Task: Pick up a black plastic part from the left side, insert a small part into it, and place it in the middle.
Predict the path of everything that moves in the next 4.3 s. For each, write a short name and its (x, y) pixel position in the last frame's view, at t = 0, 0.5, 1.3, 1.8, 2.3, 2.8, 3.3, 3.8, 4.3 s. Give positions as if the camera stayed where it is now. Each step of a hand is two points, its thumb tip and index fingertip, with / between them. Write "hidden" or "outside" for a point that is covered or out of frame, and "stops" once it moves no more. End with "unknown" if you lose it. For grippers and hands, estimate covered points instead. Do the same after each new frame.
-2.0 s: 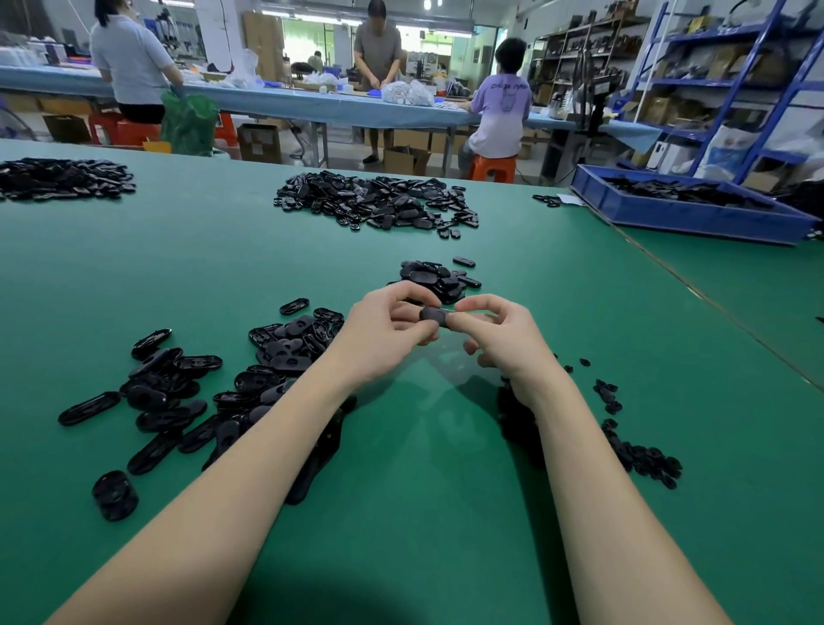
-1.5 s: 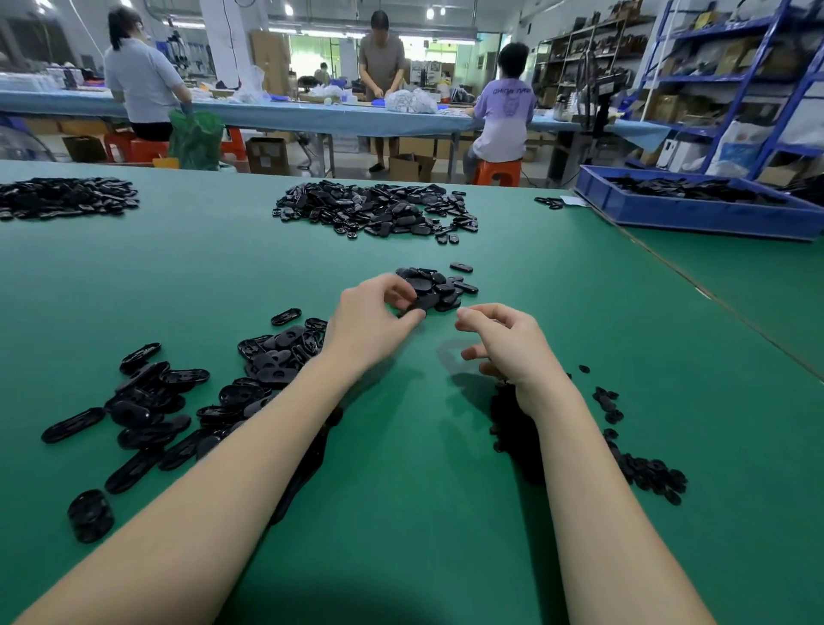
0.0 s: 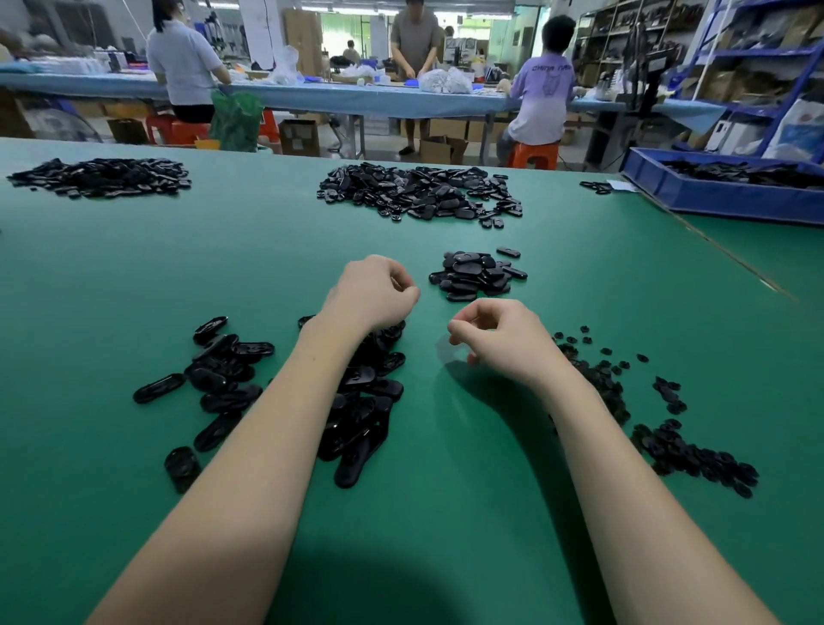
black oval plastic part: hidden hidden (493, 310) (491, 328) (482, 319) (478, 308) (489, 310) stops
small black round insert: hidden hidden hidden (547, 343) (526, 327) (503, 310) (496, 309) hidden hidden
left hand: (414, 288)/(414, 295) (387, 304)/(410, 305) (478, 323)/(488, 306) (471, 345)/(486, 327) (466, 341)/(475, 318) (479, 323)/(471, 301) (481, 303)/(489, 295) (486, 303)/(495, 293) (484, 303)/(488, 298)
right hand: (454, 324)/(453, 332) (451, 326)/(450, 332) (511, 297)/(508, 300) (560, 342)/(551, 334) (552, 337)/(542, 334) (506, 309)/(509, 307) (496, 312)/(497, 308) (496, 312)/(501, 313) (492, 306)/(504, 312)

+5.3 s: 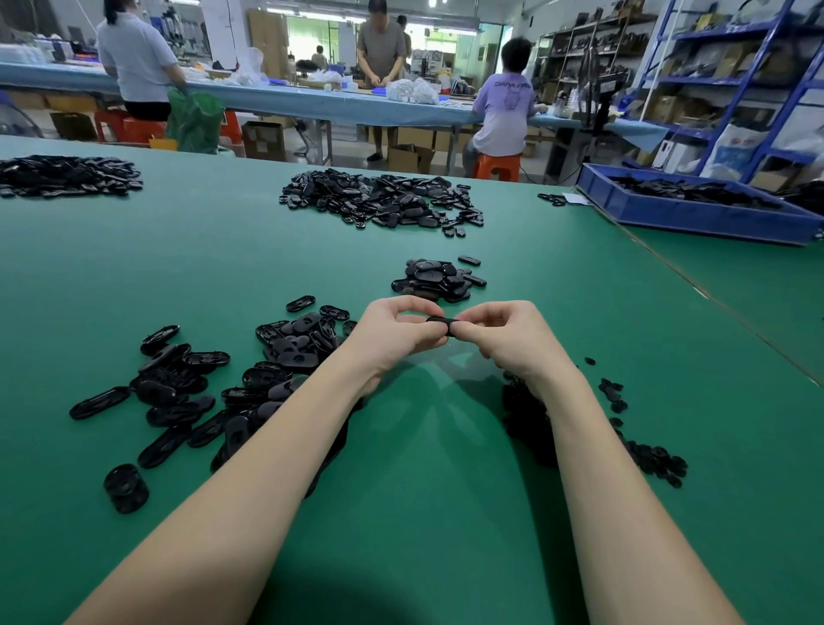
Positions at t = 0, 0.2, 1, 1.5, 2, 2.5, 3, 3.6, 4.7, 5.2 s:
black oval plastic part: (442, 322) (440, 325) (434, 314) (428, 292) hidden hidden hidden hidden hidden hidden
black oval plastic part: hidden hidden hidden hidden hidden hidden (375, 333) (405, 332) (445, 317) (446, 305)
small black round insert: hidden hidden hidden hidden hidden hidden hidden hidden (472, 317) (453, 315)
left hand: (443, 332)/(441, 317) (442, 337)/(440, 323) (437, 324)/(439, 310) (437, 293)/(433, 283) (458, 265)/(447, 253) (400, 294)/(412, 294) (379, 337)/(379, 324) (404, 312)/(397, 338) (434, 320)/(437, 306) (439, 311)/(430, 300)
right hand: (450, 322)/(456, 329) (449, 328)/(455, 332) (446, 315)/(453, 315) (465, 305)/(464, 312) (475, 311)/(471, 314) (466, 314)/(460, 321) (446, 327)/(443, 335) (495, 318)/(492, 327) (475, 309)/(466, 312) (453, 314)/(455, 315)

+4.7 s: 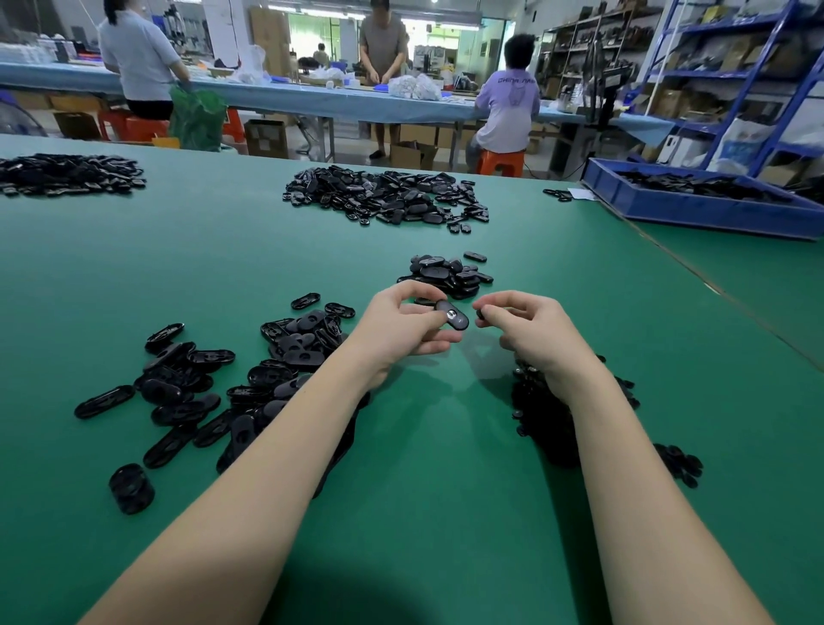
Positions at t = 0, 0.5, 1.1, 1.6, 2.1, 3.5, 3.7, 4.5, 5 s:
small black round insert: (480, 314) (461, 312) hidden hidden hidden hidden hidden hidden hidden
left hand: (441, 318)/(444, 303) (447, 309)/(437, 297) (447, 305)/(457, 286) (456, 300)/(463, 291) (456, 305)/(462, 296) (454, 340)/(454, 326) (452, 331)/(453, 316) (474, 263)/(462, 257) (474, 274)/(471, 272)
right hand: (483, 306)/(474, 309) (461, 311)/(463, 312) (463, 306)/(468, 310) (462, 305)/(468, 310) (459, 301)/(468, 310) (457, 333)/(468, 334) (456, 324)/(465, 326) (483, 306)/(479, 314) (474, 313)/(474, 316)

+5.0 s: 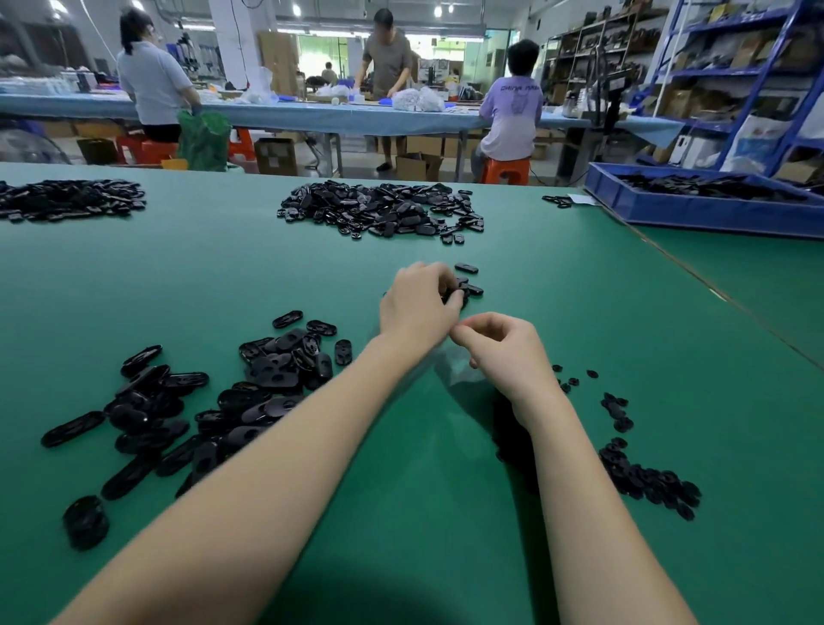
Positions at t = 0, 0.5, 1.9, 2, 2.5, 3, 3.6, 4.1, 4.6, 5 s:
small black round insert: hidden hidden hidden hidden (502, 368) (461, 332) hidden hidden hidden hidden
left hand: (458, 288)/(454, 286) (390, 319)/(398, 324) (448, 343)/(454, 322) (449, 343)/(459, 325) (436, 343)/(449, 327) (435, 346)/(449, 325) (440, 345)/(453, 324) (440, 347)/(449, 325) (438, 344)/(444, 320) (438, 338)/(443, 326)
right hand: (455, 329)/(455, 332) (437, 345)/(436, 341) (470, 316)/(471, 320) (472, 318)/(472, 322) (505, 375)/(506, 371) (461, 329)/(465, 327) (468, 327)/(461, 323) (462, 327)/(464, 328) (461, 332)/(462, 331) (446, 332)/(458, 332)

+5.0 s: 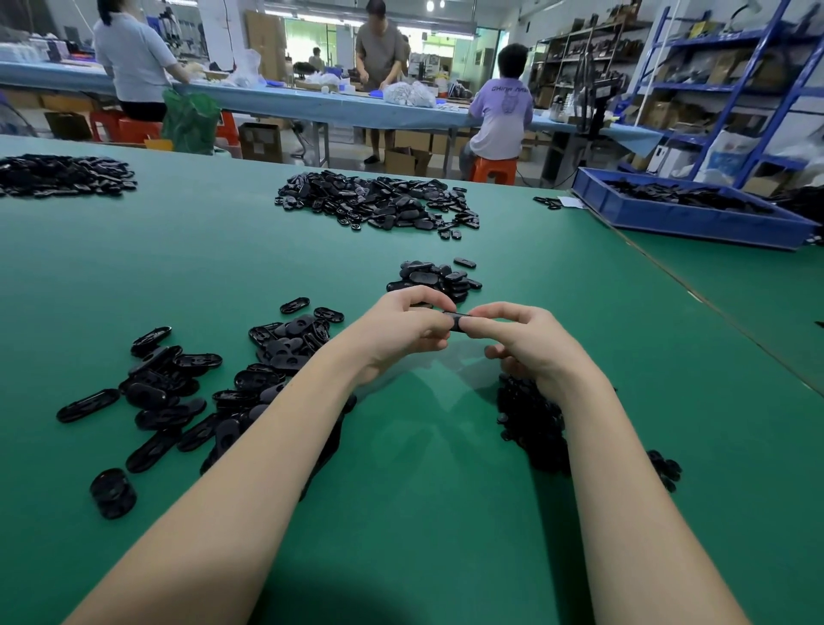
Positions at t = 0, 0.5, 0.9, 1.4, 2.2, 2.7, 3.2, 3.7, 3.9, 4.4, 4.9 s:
black oval plastic part: (456, 321) (448, 325) (448, 326) (451, 325) (449, 319) (435, 268) (425, 265) hidden hidden hidden hidden
left hand: (447, 327)/(452, 315) (449, 335)/(450, 324) (450, 332)/(452, 323) (450, 334)/(452, 324) (447, 329)/(452, 312) (431, 271)/(427, 265) (423, 267)/(418, 259) (381, 320)/(388, 324) (354, 325)/(360, 332) (359, 372)/(356, 352) (394, 297)/(418, 294)
right hand: (456, 321)/(466, 321) (457, 332)/(464, 332) (456, 331)/(466, 333) (460, 329)/(469, 329) (461, 317)/(470, 317) (464, 311)/(468, 315) (463, 315)/(463, 319) (422, 332)/(422, 336) (402, 347)/(404, 350) (399, 355)/(400, 360) (420, 327)/(415, 324)

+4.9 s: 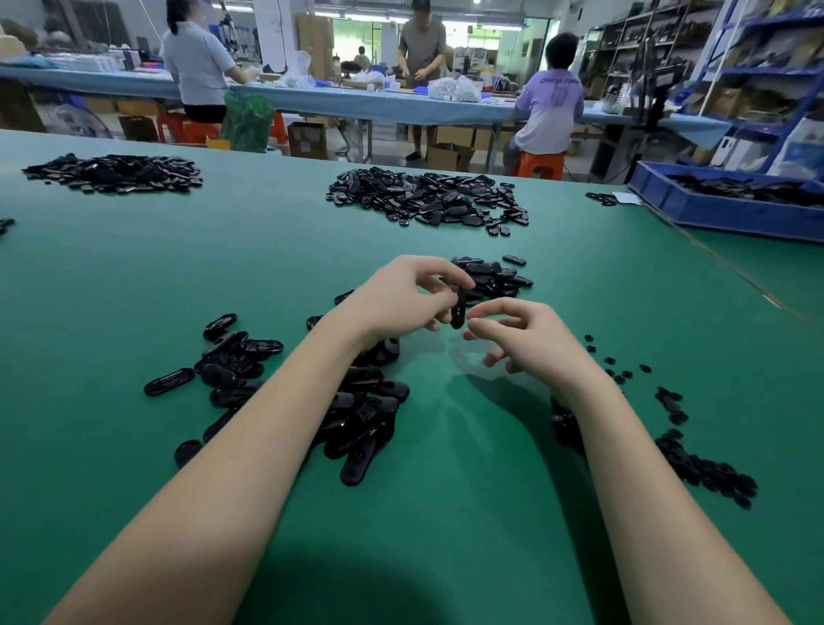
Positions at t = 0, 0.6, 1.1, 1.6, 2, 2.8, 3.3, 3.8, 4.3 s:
black oval plastic part: (458, 311) (497, 319) (495, 328) (488, 314) (490, 317) (504, 311) (501, 313) (500, 309) (493, 316)
left hand: (449, 292)/(473, 289) (478, 324)/(478, 316) (486, 342)/(489, 331) (491, 333)/(486, 301) (487, 321)/(481, 309) (496, 319)/(510, 303) (495, 319)/(507, 299) (495, 316)/(506, 294) (492, 319)/(495, 313)
right hand: (473, 323)/(468, 319) (551, 324)/(544, 330) (547, 367)/(547, 371) (526, 315)/(520, 314) (514, 316)/(518, 316) (515, 321)/(520, 316) (510, 317)/(517, 313) (506, 312)/(517, 314) (494, 315)/(513, 323)

